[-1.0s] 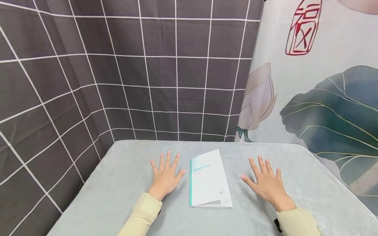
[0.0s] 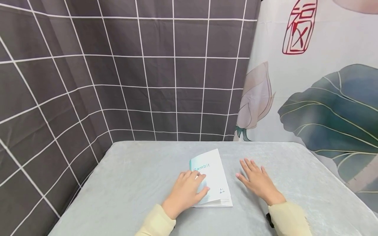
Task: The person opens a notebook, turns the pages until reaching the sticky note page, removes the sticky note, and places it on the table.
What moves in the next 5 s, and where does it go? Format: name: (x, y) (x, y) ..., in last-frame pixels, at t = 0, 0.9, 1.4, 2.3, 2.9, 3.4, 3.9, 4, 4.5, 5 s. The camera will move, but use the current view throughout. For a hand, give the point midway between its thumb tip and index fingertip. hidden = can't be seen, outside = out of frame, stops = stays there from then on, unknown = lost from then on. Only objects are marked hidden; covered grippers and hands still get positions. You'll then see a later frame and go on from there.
white notebook with teal spine: (210, 180) (210, 180) (208, 178) (209, 177) (208, 179) (205, 181) (196, 180) (194, 180) (191, 180) (191, 181)
left hand: (208, 183) (228, 197) (230, 195) (225, 189) (209, 177) (187, 174) (168, 175) (166, 176) (160, 181) (159, 185)
right hand: (242, 169) (226, 171) (222, 174) (223, 177) unknown

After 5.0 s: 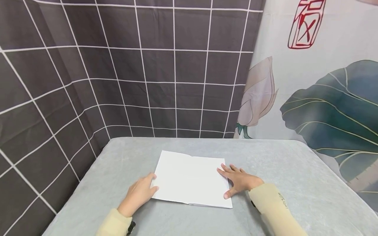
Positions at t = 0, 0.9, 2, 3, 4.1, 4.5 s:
left hand: (158, 183) (159, 188) (177, 182) (206, 196) (223, 204) (224, 203)

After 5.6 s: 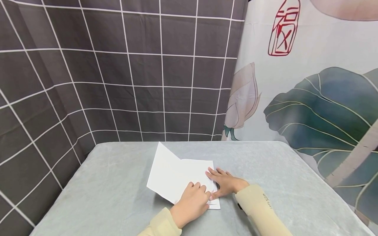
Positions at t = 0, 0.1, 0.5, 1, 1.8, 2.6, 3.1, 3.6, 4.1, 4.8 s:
left hand: (211, 204) (211, 203) (210, 201) (205, 197) (197, 193) (184, 191) (175, 191) (164, 192) (156, 191) (152, 191)

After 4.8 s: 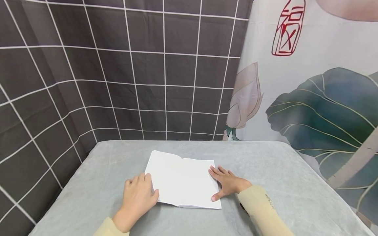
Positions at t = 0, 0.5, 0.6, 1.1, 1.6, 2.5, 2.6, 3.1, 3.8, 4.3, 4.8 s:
left hand: (154, 191) (154, 188) (154, 190) (163, 190) (189, 194) (206, 202) (205, 201) (204, 199) (201, 196) (189, 183) (179, 171)

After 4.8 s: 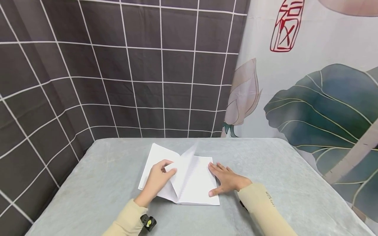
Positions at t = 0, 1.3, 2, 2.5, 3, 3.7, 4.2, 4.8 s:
left hand: (178, 168) (153, 170) (145, 177) (143, 179) stops

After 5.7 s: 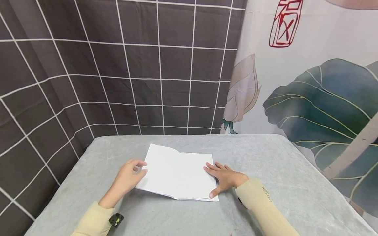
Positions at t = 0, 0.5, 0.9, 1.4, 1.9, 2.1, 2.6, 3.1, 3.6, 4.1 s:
left hand: (147, 169) (170, 172) (195, 184) (207, 193) (208, 196) (207, 195) (206, 196) (202, 193) (195, 186) (184, 177)

